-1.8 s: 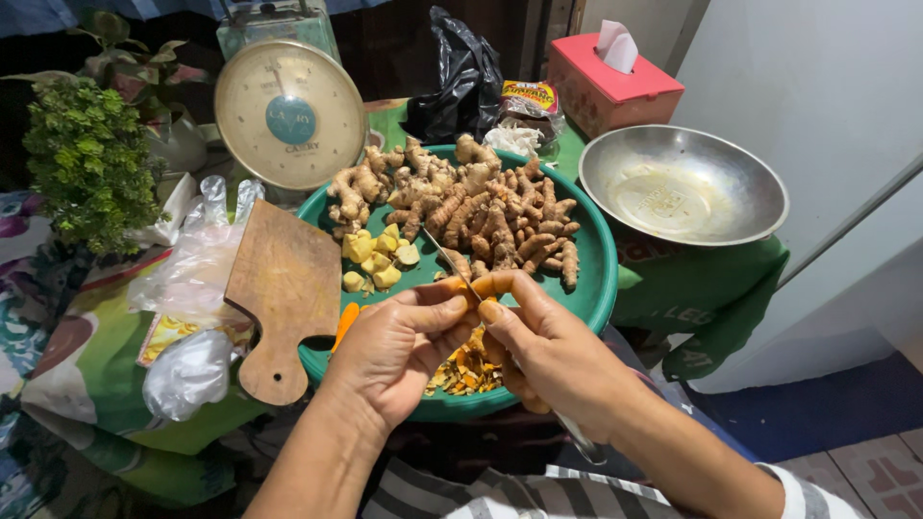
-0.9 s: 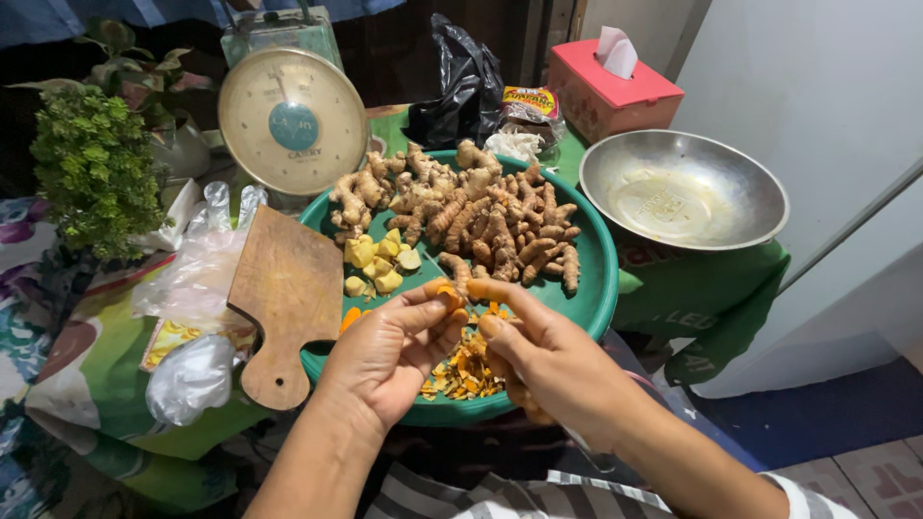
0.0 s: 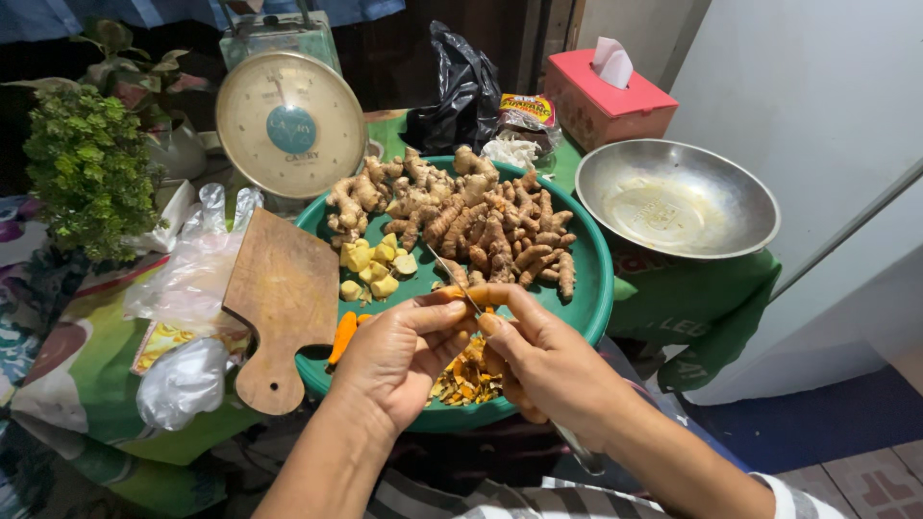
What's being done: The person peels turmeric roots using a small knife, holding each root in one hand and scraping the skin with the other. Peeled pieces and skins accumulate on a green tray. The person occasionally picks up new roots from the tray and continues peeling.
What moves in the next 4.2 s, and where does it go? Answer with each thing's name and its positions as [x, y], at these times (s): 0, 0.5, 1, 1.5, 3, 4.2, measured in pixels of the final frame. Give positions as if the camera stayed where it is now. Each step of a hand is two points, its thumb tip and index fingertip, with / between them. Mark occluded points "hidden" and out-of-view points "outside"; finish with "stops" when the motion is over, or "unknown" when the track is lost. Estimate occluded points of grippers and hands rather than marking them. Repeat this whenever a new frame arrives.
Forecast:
small kitchen knife: [498, 334] [507, 348] [519, 350] [465, 309] [472, 323] [483, 317]
right hand: [489, 322]/[465, 305] [491, 322]/[468, 305] [502, 302]/[481, 302] [481, 328]/[453, 300] [484, 326]/[463, 311] [485, 320]/[465, 307]

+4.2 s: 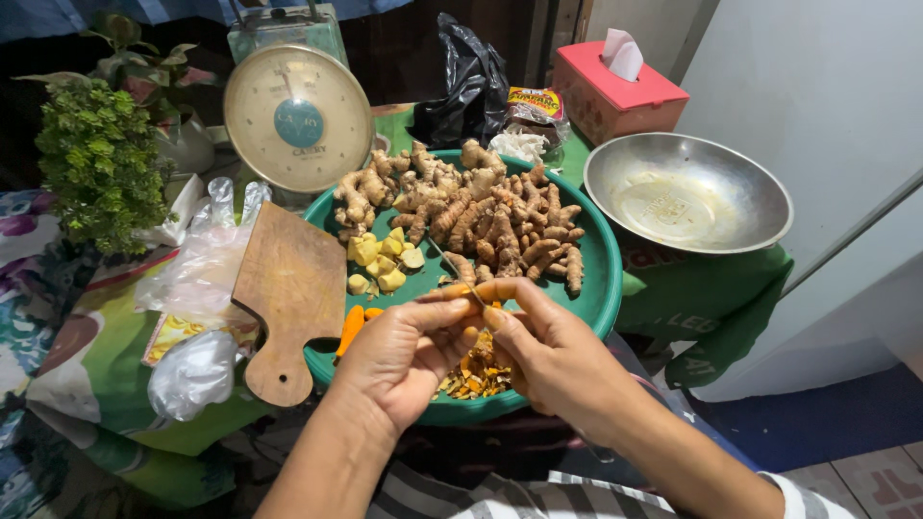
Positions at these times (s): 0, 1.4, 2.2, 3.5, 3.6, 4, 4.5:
small kitchen knife: [490, 314] [482, 317] [484, 320] [532, 355] [532, 355] [522, 346] [469, 328]
small peeled turmeric piece: [464, 297] [461, 301] [468, 322] [356, 353] [365, 345] [409, 309] [448, 314]
left hand: [454, 307]/[459, 296] [453, 307]/[455, 295] [468, 327]/[475, 313] [346, 364]/[353, 349] [354, 361]/[357, 353] [406, 318]/[404, 303] [440, 325]/[438, 312]
right hand: [493, 317]/[472, 304] [483, 320]/[465, 307] [491, 323]/[476, 311] [503, 331]/[507, 359] [502, 330]/[508, 358] [506, 314]/[493, 330] [480, 349]/[457, 315]

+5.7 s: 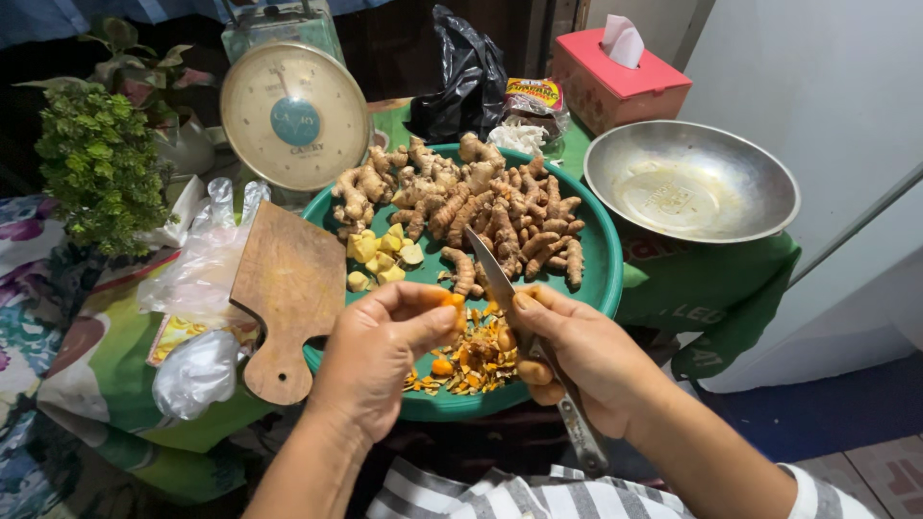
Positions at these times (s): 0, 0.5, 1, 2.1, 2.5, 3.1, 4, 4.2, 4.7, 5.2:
small kitchen knife: [534, 343] [547, 332] [550, 329] [554, 330] [556, 329] [554, 328] [547, 342] [546, 347] [545, 336] [526, 354]
small peeled turmeric piece: [453, 303] [352, 347] [357, 354] hidden hidden hidden hidden hidden hidden hidden
short turmeric root: [457, 320] [457, 320] [457, 320] [457, 320] [457, 320] [457, 320] [457, 320] [462, 315] [481, 305] [459, 288]
tiny orange turmeric chunk: [441, 366] [441, 366] [441, 366] [442, 362] [417, 359] [376, 353] hidden hidden hidden hidden
left hand: [447, 315]/[442, 302] [352, 346]/[342, 334] [329, 325]/[322, 320] [443, 375]/[443, 358] [444, 375]/[438, 365] [376, 343]/[364, 338] [459, 329]/[442, 320] [462, 322]/[446, 319] [475, 304]/[475, 289] [453, 296]/[450, 278]
right hand: [520, 303]/[507, 313] [502, 319]/[523, 334] [509, 321]/[508, 323] [514, 321]/[514, 323] [516, 322]/[513, 320] [516, 325]/[518, 331] [523, 324]/[507, 321] [523, 324]/[510, 325] [509, 319]/[505, 325] [511, 323]/[490, 281]

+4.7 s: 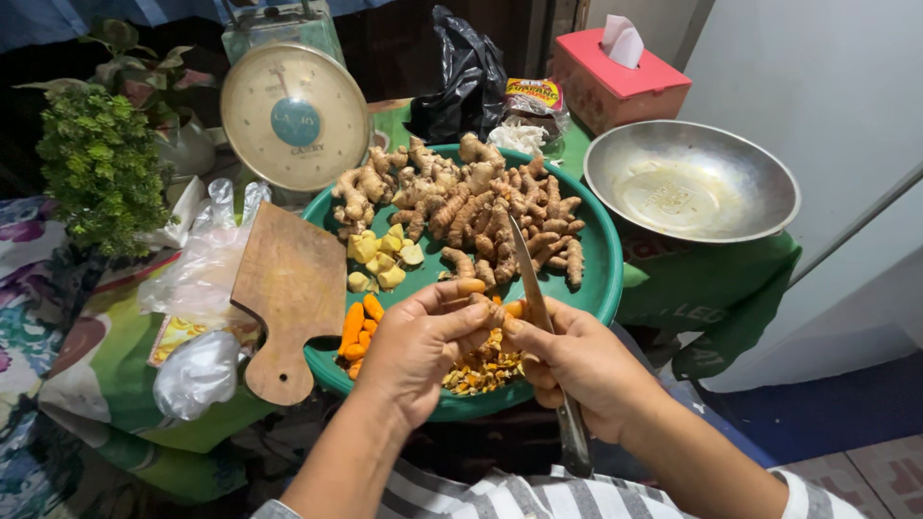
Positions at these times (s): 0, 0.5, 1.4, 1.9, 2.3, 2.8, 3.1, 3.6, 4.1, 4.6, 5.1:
small kitchen knife: [545, 337] [526, 355] [541, 313] [545, 321] [542, 317] [550, 318] [548, 322] [548, 319] [542, 297] [552, 304] [559, 300]
short turmeric root: [482, 307] [461, 290] [520, 267] [518, 267] [520, 270] [523, 274] [521, 277] [523, 273] [525, 277] [521, 265] [527, 270]
left hand: [475, 305]/[475, 290] [453, 298]/[450, 279] [484, 282]/[493, 270] [482, 277]/[485, 259] [485, 280]/[491, 268] [484, 274]/[492, 262] [480, 274]/[487, 261] [483, 282]/[490, 268] [487, 278]/[497, 266] [483, 263]/[502, 249] [488, 269]/[497, 254]
right hand: [509, 321]/[504, 326] [511, 325]/[490, 283] [546, 329]/[518, 285] [547, 341]/[516, 278] [543, 327]/[520, 288] [546, 312]/[518, 270] [552, 319]/[524, 275] [542, 313]/[521, 283] [536, 295]/[522, 275] [543, 282]/[521, 260] [552, 277]/[539, 261]

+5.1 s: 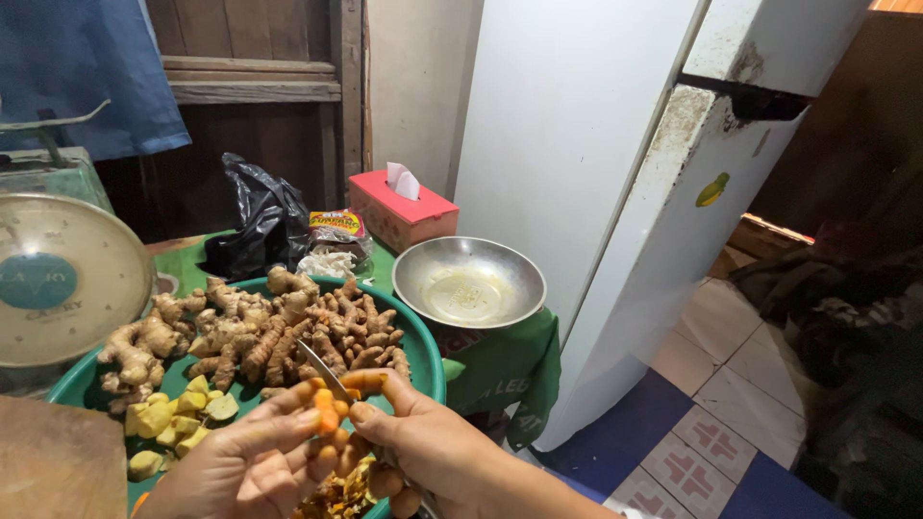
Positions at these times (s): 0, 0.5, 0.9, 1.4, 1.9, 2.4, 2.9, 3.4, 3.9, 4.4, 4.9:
small kitchen knife: [369, 428] [342, 432] [340, 423] [359, 449] [343, 462] [349, 487] [348, 472] [360, 516] [291, 502] [299, 496] [323, 500]
short turmeric root: [326, 412] [305, 409] [309, 401] [314, 410] [300, 437] [257, 458] [282, 518] [250, 505] [248, 482] [257, 479] [265, 473]
left hand: [298, 414]/[307, 395] [285, 408]/[289, 389] [300, 415]/[302, 396] [293, 415]/[296, 395] [284, 444]/[292, 425] [245, 475]/[241, 452] outside/[263, 502] [245, 516]/[234, 493] [247, 506]/[230, 474] [251, 492]/[240, 471] [255, 486]/[252, 466]
right hand: [357, 409]/[345, 394] [335, 438]/[308, 405] [336, 427]/[323, 412] [331, 424]/[313, 400] [322, 444]/[303, 419] [324, 443]/[302, 453] [308, 471]/[312, 447] [299, 482]/[279, 451] [306, 510]/[273, 481] [310, 499]/[278, 474] [312, 490]/[281, 469]

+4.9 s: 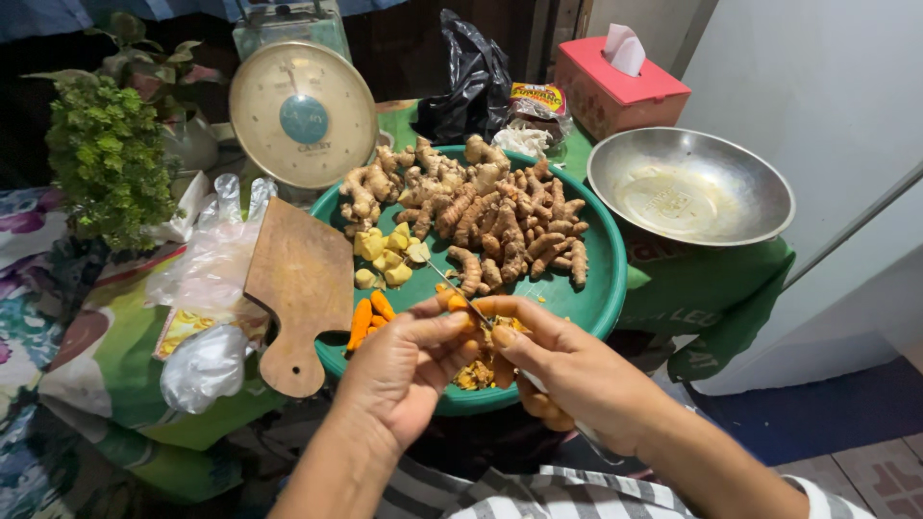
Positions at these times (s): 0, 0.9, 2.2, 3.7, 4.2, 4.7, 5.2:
small kitchen knife: [509, 349] [488, 327] [523, 334] [481, 327] [491, 326] [506, 349] [516, 348]
short turmeric root: [460, 310] [465, 323] [452, 302] [453, 306] [464, 315] [472, 326] [466, 333]
right hand: [503, 337]/[477, 311] [490, 332]/[472, 310] [513, 307]/[493, 294] [485, 334]/[475, 322] [492, 327]/[479, 315] [497, 325]/[479, 307] [504, 328]/[474, 307]

